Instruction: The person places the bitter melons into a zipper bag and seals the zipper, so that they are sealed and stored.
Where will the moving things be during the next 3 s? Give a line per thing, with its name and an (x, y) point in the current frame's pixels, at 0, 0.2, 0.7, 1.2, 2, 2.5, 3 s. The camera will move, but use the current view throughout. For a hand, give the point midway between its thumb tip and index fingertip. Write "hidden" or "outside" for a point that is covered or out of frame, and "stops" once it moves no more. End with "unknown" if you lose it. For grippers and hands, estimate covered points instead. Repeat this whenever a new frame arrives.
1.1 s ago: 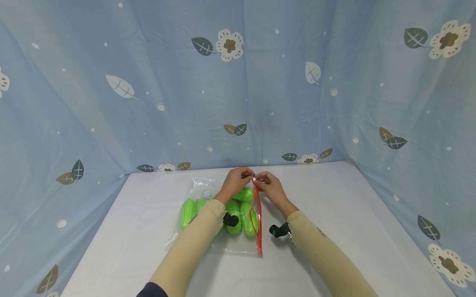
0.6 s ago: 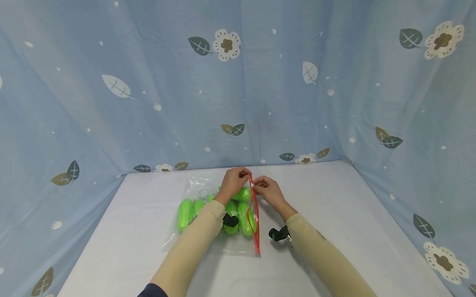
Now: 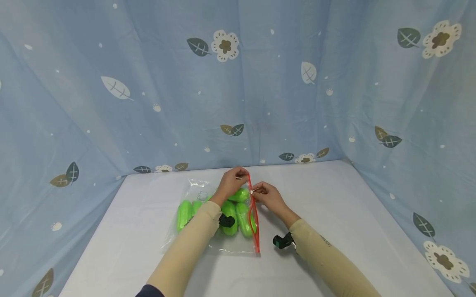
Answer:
right hand: (249, 193) (248, 193) (248, 196) (249, 206) (251, 227) (253, 240) (253, 245)

